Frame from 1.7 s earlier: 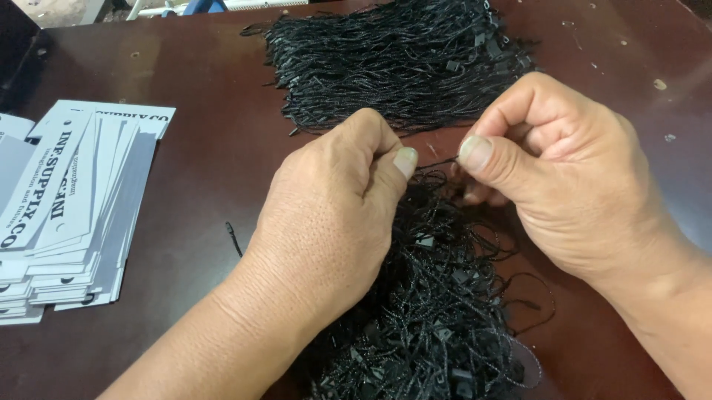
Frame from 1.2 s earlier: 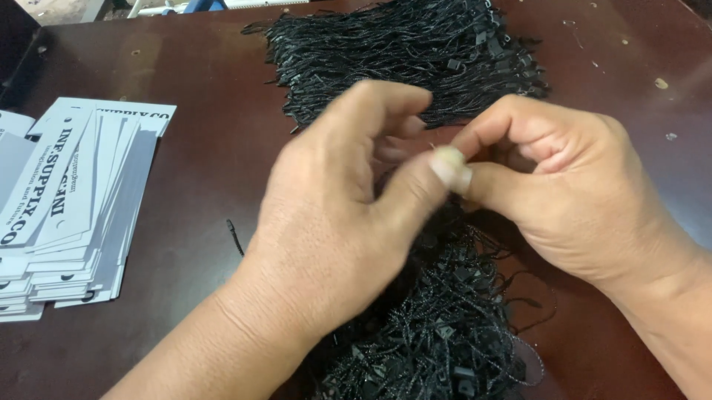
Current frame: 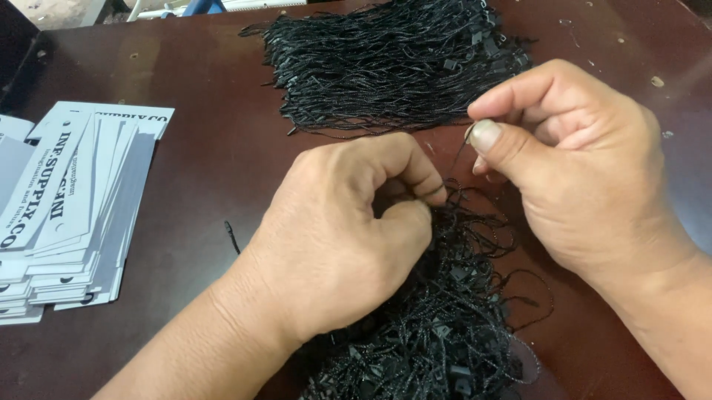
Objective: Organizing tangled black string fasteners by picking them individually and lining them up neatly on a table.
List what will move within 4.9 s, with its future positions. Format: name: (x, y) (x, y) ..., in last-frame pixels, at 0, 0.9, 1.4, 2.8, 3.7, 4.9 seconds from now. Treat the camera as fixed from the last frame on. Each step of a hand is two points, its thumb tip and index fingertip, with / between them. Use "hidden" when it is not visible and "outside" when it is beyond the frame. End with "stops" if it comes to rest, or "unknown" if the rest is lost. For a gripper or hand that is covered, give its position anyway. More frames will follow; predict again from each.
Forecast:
black string fastener: (458, 158) (461, 153) (462, 145) (420, 128) (412, 134) (421, 126)
left hand: (407, 211)/(432, 215) (454, 185)/(433, 214) (395, 200)/(403, 204) (301, 92)/(294, 108) (303, 133)/(298, 150) (300, 123)/(317, 132)
right hand: (471, 129)/(482, 114) (484, 109)/(490, 94) (536, 92)/(544, 88) (514, 132)/(508, 136) (517, 119)/(524, 135) (543, 98)/(539, 99)

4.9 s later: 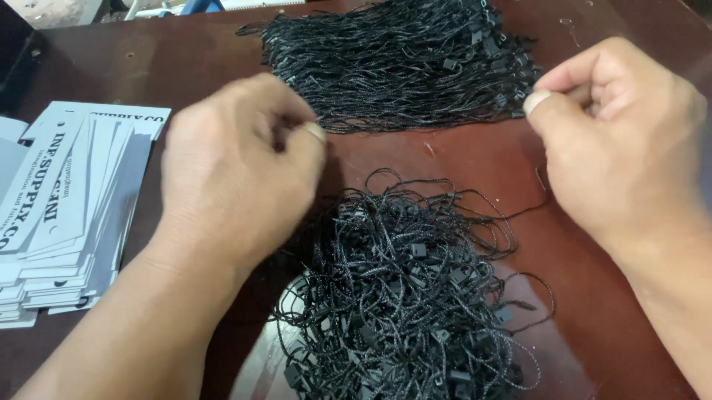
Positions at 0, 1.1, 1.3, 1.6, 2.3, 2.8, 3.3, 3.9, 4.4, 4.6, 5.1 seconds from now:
black string fastener: hidden hidden hidden (443, 191) (432, 193) (433, 196) (429, 183) (419, 175) (440, 174) (461, 160) (436, 168)
left hand: (299, 124)/(316, 133) (373, 205)/(361, 202) (371, 206)/(362, 200) (362, 187)/(372, 191) (413, 201)/(408, 199) (400, 195)/(403, 201) (394, 188)/(401, 195) (339, 162)/(355, 172) (416, 190)/(415, 209) (397, 227)/(395, 240) (456, 201)/(458, 166)
right hand: (544, 99)/(541, 100) (408, 253)/(420, 241) (413, 227)/(424, 233) (459, 195)/(453, 196) (442, 187)/(435, 190) (451, 180)/(429, 174) (449, 171)/(440, 174) (456, 166)/(448, 163) (453, 160)/(456, 149) (496, 106)/(492, 124) (456, 145)/(470, 134)

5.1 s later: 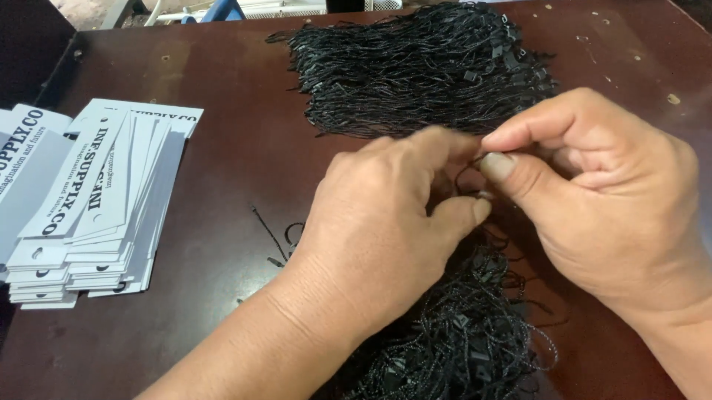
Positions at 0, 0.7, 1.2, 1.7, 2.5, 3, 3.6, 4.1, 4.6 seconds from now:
black string fastener: (462, 172) (490, 110) (468, 146) (504, 164) (431, 155) (426, 137) (435, 136) hidden hidden
left hand: (481, 203)/(483, 171) (393, 108)/(381, 143) (380, 171)/(392, 172) (500, 206)/(493, 222) (326, 152)/(325, 168) (328, 131)/(314, 147) (323, 118)/(314, 123) (347, 130)/(347, 134) (352, 142)/(359, 148)
right hand: (481, 151)/(496, 141) (602, 90)/(601, 75) (564, 103)/(571, 93) (535, 112)/(550, 106) (545, 140)/(531, 145) (524, 127)/(537, 145) (549, 114)/(553, 115) (445, 216)/(426, 202) (495, 164)/(474, 163)

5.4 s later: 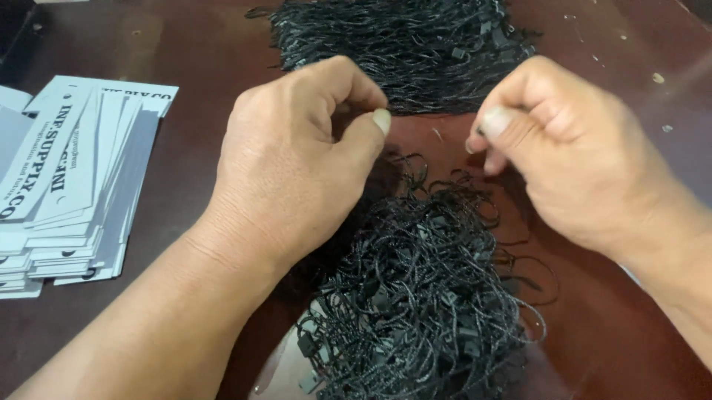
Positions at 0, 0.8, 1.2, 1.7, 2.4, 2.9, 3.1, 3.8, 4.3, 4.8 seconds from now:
black string fastener: (478, 139) (487, 125) (451, 151) (461, 118) (453, 99) (443, 105) (445, 102) (440, 115) (438, 113) hidden
left hand: (370, 114)/(381, 122) (439, 142)/(424, 156) (467, 183)/(477, 165) (397, 131)/(392, 152) (345, 85)/(334, 119) (327, 102)/(329, 127) (332, 102)/(334, 123) (341, 110)/(329, 125) (331, 107)/(329, 122) (346, 109)/(351, 127)
right hand: (490, 117)/(484, 134) (506, 95)/(524, 72) (444, 132)/(463, 118) (530, 104)/(530, 99) (575, 89)/(573, 84) (570, 77)/(559, 89) (567, 80)/(550, 99) (546, 93)/(549, 101) (551, 89)/(551, 102) (466, 166)/(443, 157)

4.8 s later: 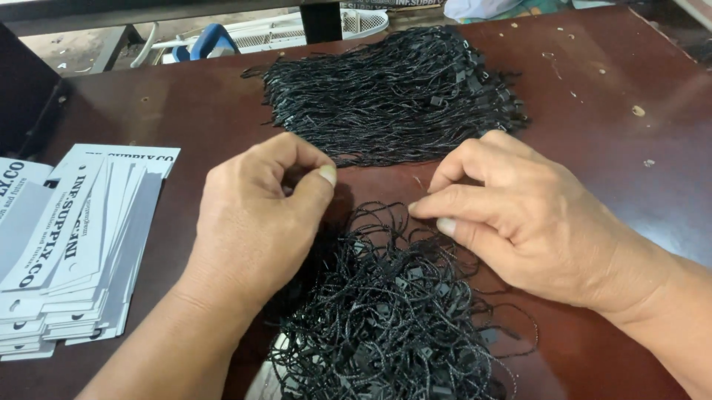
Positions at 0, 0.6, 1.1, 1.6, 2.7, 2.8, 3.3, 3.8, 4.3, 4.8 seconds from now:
black string fastener: hidden hidden hidden hidden (435, 230) (436, 239) (428, 249) (424, 256) (452, 227) (445, 215)
left hand: (323, 170)/(330, 186) (377, 215)/(363, 215) (366, 225)/(356, 232) (357, 214)/(367, 205) (435, 236)/(418, 155) (435, 249)/(392, 114) (405, 249)/(388, 102) (396, 251)/(390, 122) (448, 232)/(447, 212) (416, 220)/(407, 241)
right hand: (440, 218)/(417, 210) (451, 227)/(448, 224) (432, 248)/(459, 258) (434, 240)/(435, 233) (430, 217)/(414, 198) (435, 225)/(408, 218) (420, 242)/(404, 236) (413, 250)/(397, 233) (432, 222)/(440, 221) (439, 206)/(431, 216)

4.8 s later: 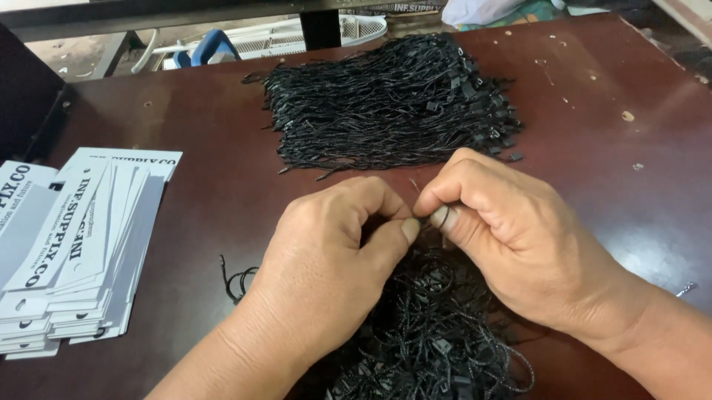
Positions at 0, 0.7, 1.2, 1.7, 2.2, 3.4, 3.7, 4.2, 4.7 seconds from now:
black string fastener: (438, 218) (428, 223) (427, 219) (433, 227) (428, 204) (434, 213) (435, 213) (444, 163) (404, 166)
left hand: (411, 223)/(401, 243) (404, 225)/(401, 240) (391, 207)/(390, 191) (431, 237)/(423, 232) (383, 226)/(380, 250) (453, 233)/(403, 127) (432, 234)/(413, 253) (378, 190)/(370, 230) (295, 160)/(310, 177)
right hand: (432, 209)/(424, 218) (428, 224)/(416, 216) (446, 216)/(428, 199) (439, 218)/(431, 211) (465, 181)/(454, 171) (441, 211)/(436, 206) (446, 193)/(451, 187) (507, 132)/(508, 138) (516, 164)/(502, 170)

